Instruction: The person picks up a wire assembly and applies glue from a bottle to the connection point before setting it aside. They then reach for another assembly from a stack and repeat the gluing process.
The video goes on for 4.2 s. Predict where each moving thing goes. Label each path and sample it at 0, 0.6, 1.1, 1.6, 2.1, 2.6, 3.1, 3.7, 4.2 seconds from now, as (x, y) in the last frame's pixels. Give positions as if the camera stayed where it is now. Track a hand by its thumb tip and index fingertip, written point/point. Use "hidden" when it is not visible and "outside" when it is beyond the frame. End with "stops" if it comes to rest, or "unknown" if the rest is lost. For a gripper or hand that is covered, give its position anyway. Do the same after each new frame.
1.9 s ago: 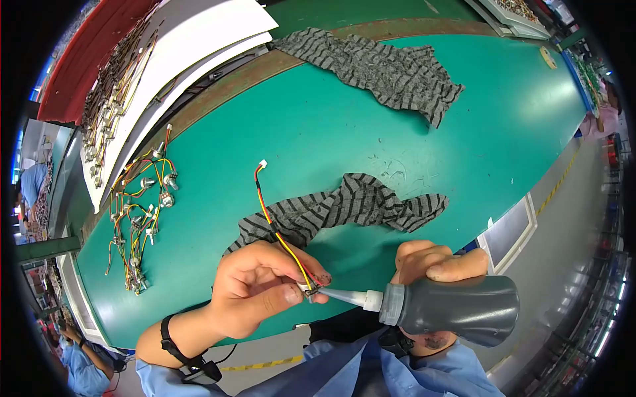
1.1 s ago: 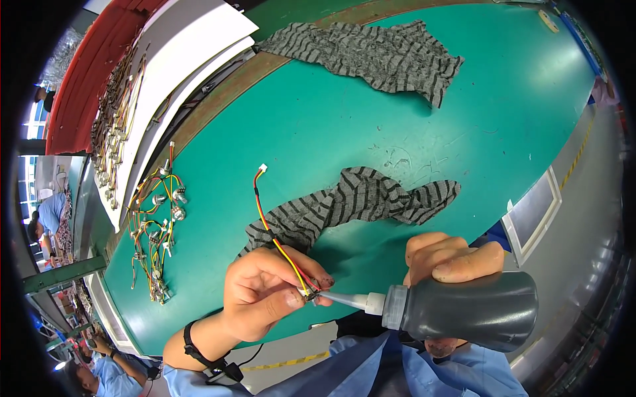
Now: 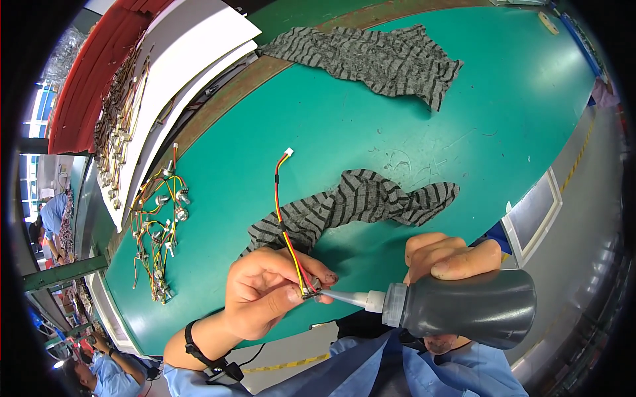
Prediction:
dark gray glue squeeze bottle: (456, 307) (459, 307) (476, 296) (433, 308) (438, 306) (435, 305) (432, 305) stops
right hand: (395, 351)/(446, 271) (414, 363)/(435, 281) (455, 367)/(482, 254) (397, 350)/(449, 263) (405, 367)/(450, 258) (387, 367)/(444, 257) (379, 364)/(439, 258) (388, 361)/(441, 249) (386, 370)/(435, 258)

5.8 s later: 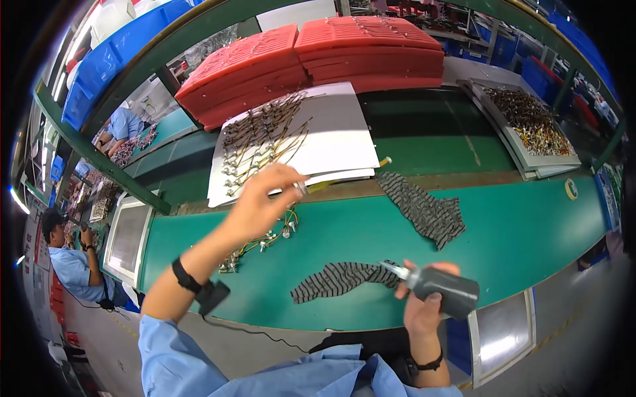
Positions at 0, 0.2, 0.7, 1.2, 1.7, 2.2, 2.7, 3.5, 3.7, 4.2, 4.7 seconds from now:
dark gray glue squeeze bottle: (441, 289) (468, 287) (474, 287) (473, 287) (474, 287) (479, 290) (464, 291) (443, 303) (440, 302) (459, 298) (478, 290)
potentiometer wire assembly with white plug: (336, 181) (329, 108) (310, 106) (299, 116) (294, 123) (294, 123) (294, 123) (294, 123) (294, 123) hidden hidden
potentiometer wire assembly with white plug: hidden hidden hidden hidden hidden hidden hidden (273, 241) (263, 222) (405, 300) (441, 262)
left hand: (304, 201)/(312, 189) (292, 115)/(297, 107) (286, 110)/(291, 103) (273, 120)/(279, 114) (267, 126)/(272, 122) (254, 164)/(252, 160) (251, 272)/(249, 261) (262, 257)/(263, 246) (258, 258)/(256, 248) (389, 306)/(399, 293) (403, 303)/(415, 297)
right hand: (436, 294)/(434, 259) (459, 284)/(469, 270) (467, 281)/(473, 270) (468, 282)/(473, 270) (469, 282)/(475, 269) (481, 287)/(478, 271) (494, 295)/(455, 284) (474, 303)/(433, 299) (470, 301)/(428, 296) (489, 303)/(445, 289) (508, 302)/(464, 284)

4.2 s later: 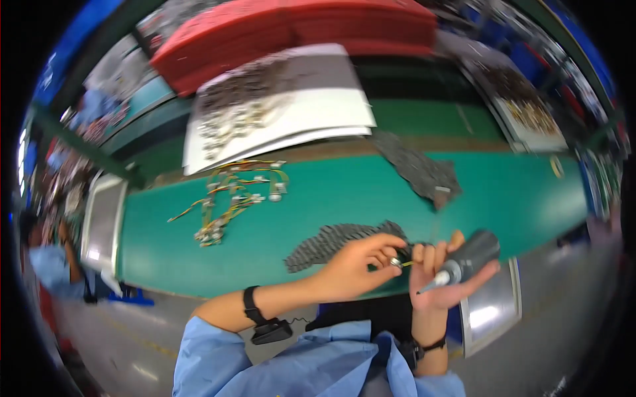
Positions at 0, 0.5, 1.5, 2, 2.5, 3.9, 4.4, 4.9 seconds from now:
dark gray glue squeeze bottle: (469, 258) (486, 250) (449, 234) (377, 283) (395, 256) (378, 282) (434, 279) (451, 279)
potentiometer wire assembly with white plug: (409, 262) (445, 221) (319, 178) (341, 188) (321, 176) (349, 228) (342, 196) (410, 248)
narrow gray striped rag: (343, 237) (343, 237) (343, 237) (343, 237) (343, 237) (364, 234) (370, 221) (370, 221)
left hand: (393, 269)/(402, 255) (407, 266)/(418, 259) (318, 204)/(326, 204) (325, 223)/(327, 220) (315, 211)/(318, 209) (322, 268)/(330, 257) (328, 247)/(337, 234) (360, 255)/(370, 242)
right hand: (498, 263)/(455, 248) (515, 262)/(473, 243) (448, 240)/(442, 223) (365, 286)/(366, 264) (376, 265)/(388, 244) (356, 285)/(382, 258) (441, 291)/(429, 262) (469, 292)/(446, 262)

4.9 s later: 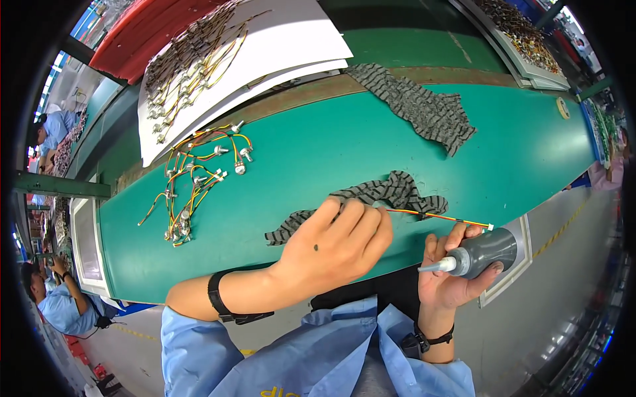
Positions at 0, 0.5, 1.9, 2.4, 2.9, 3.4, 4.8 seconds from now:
dark gray glue squeeze bottle: (480, 254) (475, 263) (460, 282) stops
potentiometer wire assembly with white plug: (427, 215) (401, 203) (365, 209) (359, 215) (361, 214) (361, 214) (379, 210)
left hand: (361, 230)/(373, 213) (369, 241)/(385, 233) (374, 246)/(393, 232) (376, 254)/(393, 235) (375, 256)/(391, 239) (376, 257)/(392, 240) (374, 251)/(393, 242)
right hand: (503, 271)/(472, 231) (499, 290)/(473, 231) (455, 319)/(468, 256) (462, 318)/(470, 257) (465, 309)/(467, 256) (466, 308)/(468, 257) (459, 312)/(465, 257)

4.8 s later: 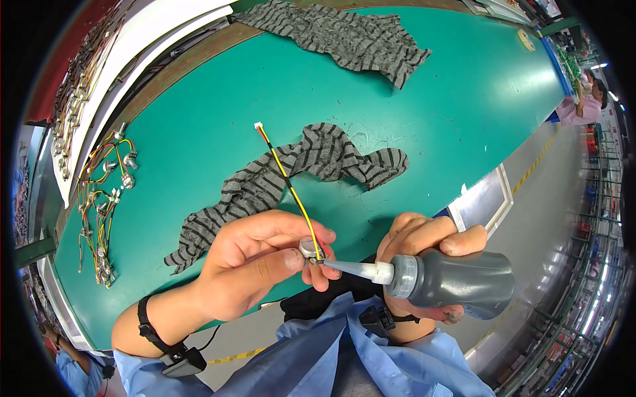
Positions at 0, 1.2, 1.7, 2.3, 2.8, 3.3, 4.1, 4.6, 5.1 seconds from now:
right hand: (453, 332)/(450, 242) (447, 334)/(446, 244) (439, 332)/(451, 246) (448, 332)/(447, 245) (435, 333)/(449, 245) (434, 337)/(449, 246) (428, 334)/(449, 246) (470, 329)/(462, 234) (447, 335)/(460, 240)

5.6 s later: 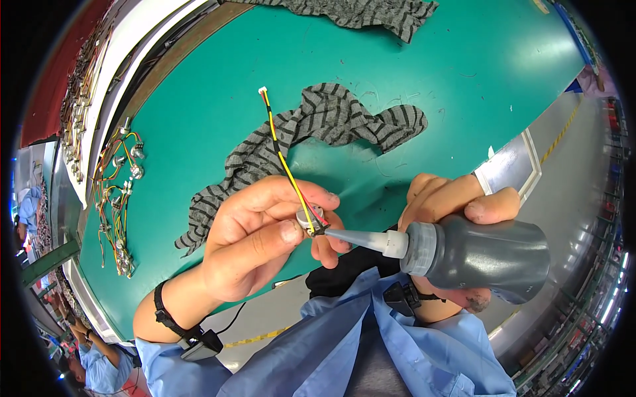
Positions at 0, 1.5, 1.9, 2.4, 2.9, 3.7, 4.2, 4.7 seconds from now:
dark gray glue squeeze bottle: (472, 255) hidden (476, 253) (478, 252) (488, 246) (446, 273) (442, 271) (441, 272)

